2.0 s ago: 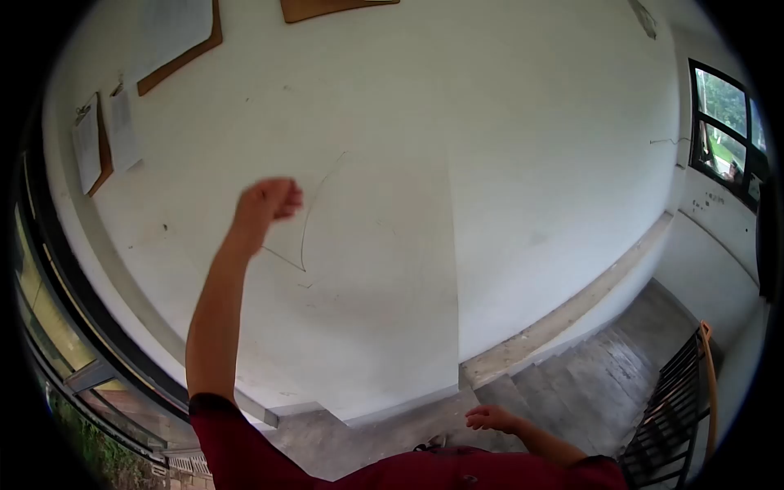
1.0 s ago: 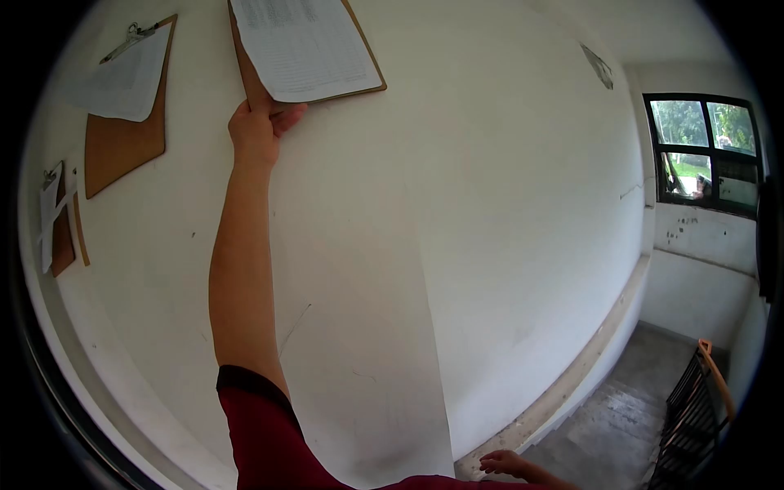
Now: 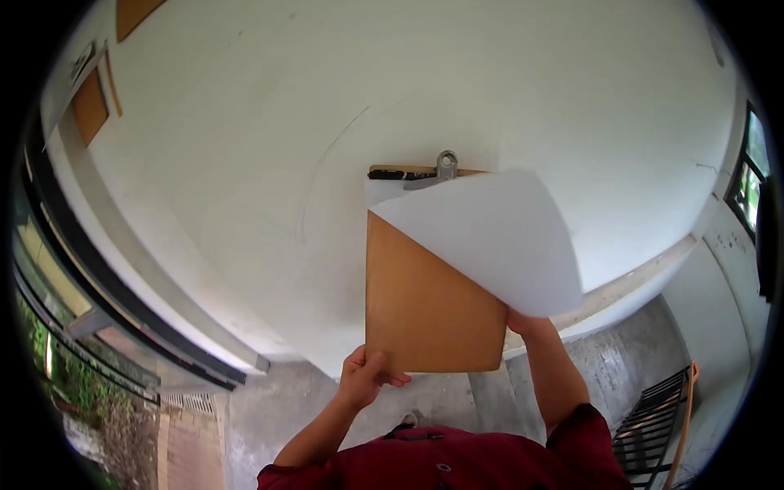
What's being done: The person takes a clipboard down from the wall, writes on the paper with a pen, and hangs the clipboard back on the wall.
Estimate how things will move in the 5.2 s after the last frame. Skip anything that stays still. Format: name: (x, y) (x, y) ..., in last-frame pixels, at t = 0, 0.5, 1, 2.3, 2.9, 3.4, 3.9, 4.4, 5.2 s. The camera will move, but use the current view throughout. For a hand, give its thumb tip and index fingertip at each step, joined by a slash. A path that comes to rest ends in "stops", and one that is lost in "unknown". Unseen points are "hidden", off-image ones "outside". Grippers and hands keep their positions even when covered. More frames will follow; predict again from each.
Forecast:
wooden clipboard with paper form: (435, 263) (258, 384) (215, 426) (208, 427) (212, 433) (216, 420) stops
black pen: (398, 175) (200, 350) (163, 408) (155, 413) (196, 422) (216, 441) stops
left hand: (380, 350)/(391, 345) (212, 407)/(245, 397) (218, 459)/(218, 449) (219, 464)/(217, 453) (225, 469)/(222, 459) (227, 460)/(224, 450) stops
right hand: (507, 272)/(497, 261) (276, 389)/(272, 347) (221, 411)/(212, 385) (157, 405)/(156, 403) (185, 403)/(185, 418) (207, 449)/(201, 442) stops

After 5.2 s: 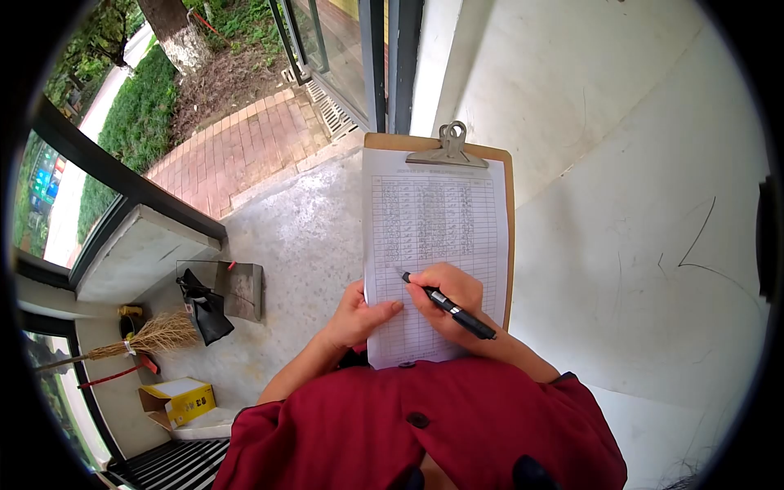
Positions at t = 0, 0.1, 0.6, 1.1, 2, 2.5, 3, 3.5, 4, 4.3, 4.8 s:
wooden clipboard with paper form: (438, 247) (438, 247) (439, 250) (443, 252) (450, 256) (451, 257) stops
black pen: (448, 306) (446, 305) (451, 308) (453, 312) (473, 320) (474, 319) (475, 316) (496, 318) (488, 318) stops
right hand: (411, 285)/(419, 278) (410, 285)/(418, 279) (417, 287)/(424, 282) (420, 289)/(426, 286) (434, 298)/(444, 293) (438, 297)/(448, 292) (442, 293)/(451, 289) (466, 297)/(474, 291) (456, 298)/(467, 291) stops

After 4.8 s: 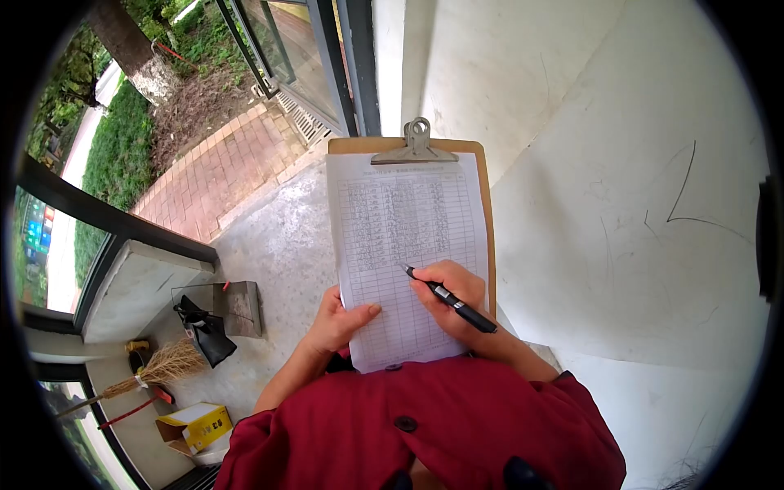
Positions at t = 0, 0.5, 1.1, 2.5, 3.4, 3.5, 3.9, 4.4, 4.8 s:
black pen: (450, 300) (451, 296) (456, 292) (463, 288) (471, 290) (469, 289) (479, 293) stops
right hand: (415, 284)/(423, 275) (417, 278)/(425, 270) (422, 274)/(426, 269) (431, 269)/(438, 264) (438, 270)/(445, 266) (437, 269)/(444, 266) (444, 272)/(450, 269) stops

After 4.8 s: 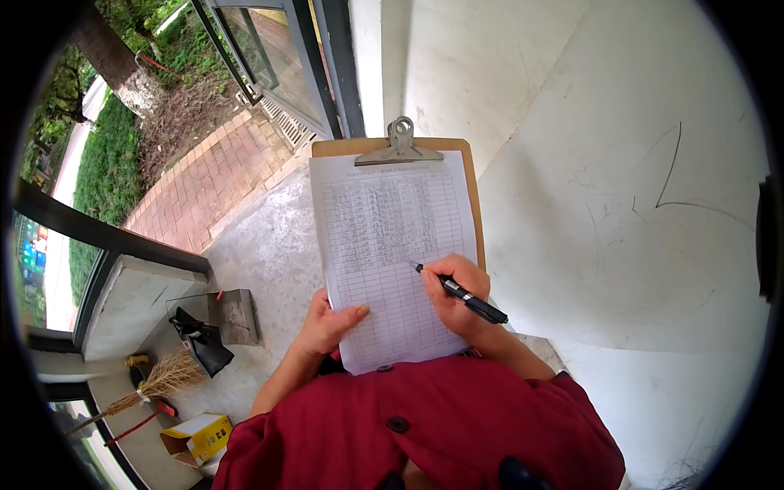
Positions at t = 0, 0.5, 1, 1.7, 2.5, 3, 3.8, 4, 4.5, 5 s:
black pen: (461, 294) (467, 292) (468, 287) (471, 287) (484, 290) (488, 288) (491, 285) stops
right hand: (426, 274)/(433, 270) (434, 273)/(441, 268) (433, 270)/(440, 267) (439, 266)/(445, 265) (455, 269)/(461, 267) (457, 269)/(463, 266) (463, 264)/(467, 264) (462, 263)/(467, 263) (462, 267)/(468, 269) (468, 267)/(473, 269)

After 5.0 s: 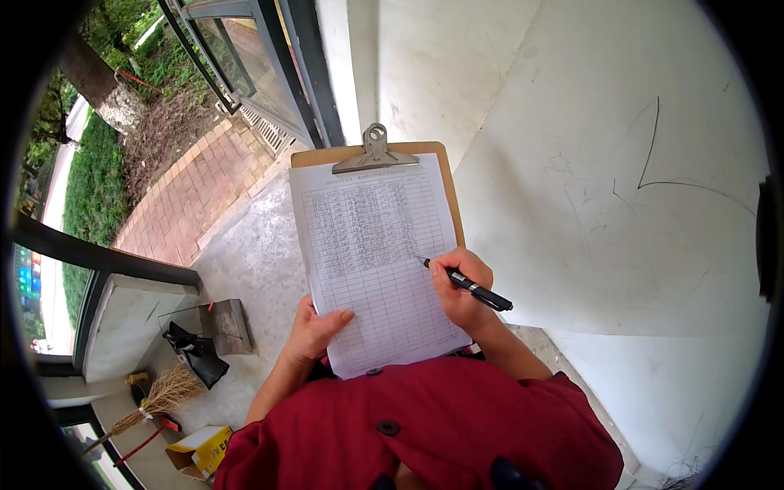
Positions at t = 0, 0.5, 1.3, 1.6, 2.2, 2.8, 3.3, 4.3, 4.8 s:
black pen: (467, 284) (469, 283) (390, 315) (384, 316) (386, 321) (392, 319) (392, 319) (403, 319) (403, 318)
right hand: (437, 264)/(442, 266) (441, 263)/(444, 266) (353, 303)/(355, 295) (348, 307)/(349, 297) (350, 312)/(353, 303) (354, 309)/(358, 302) (355, 308)/(358, 302) (367, 307)/(370, 301) (367, 305)/(372, 300)

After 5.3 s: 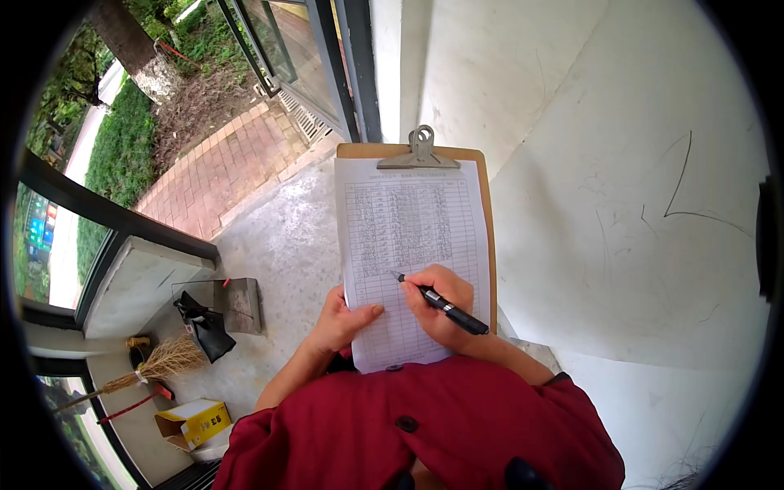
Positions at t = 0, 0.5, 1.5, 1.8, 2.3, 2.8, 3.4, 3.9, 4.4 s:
wooden clipboard with paper form: (416, 250) (422, 243) (425, 233) (426, 234) (426, 236) (427, 238) stops
black pen: (441, 304) (457, 297) (457, 282) (459, 285) (461, 286) (465, 288) (468, 289) stops
left hand: (379, 307)/(385, 286) (383, 299)/(390, 280) (387, 288)/(393, 270) (388, 288)/(394, 270) (388, 291)/(394, 272) stops
right hand: (407, 286)/(414, 283) (426, 278)/(431, 274) (426, 266)/(432, 261) (427, 266)/(432, 263) (431, 266)/(437, 264) (434, 265)/(440, 267) (440, 269)/(447, 272) (446, 277)/(454, 270) (442, 275)/(450, 268)

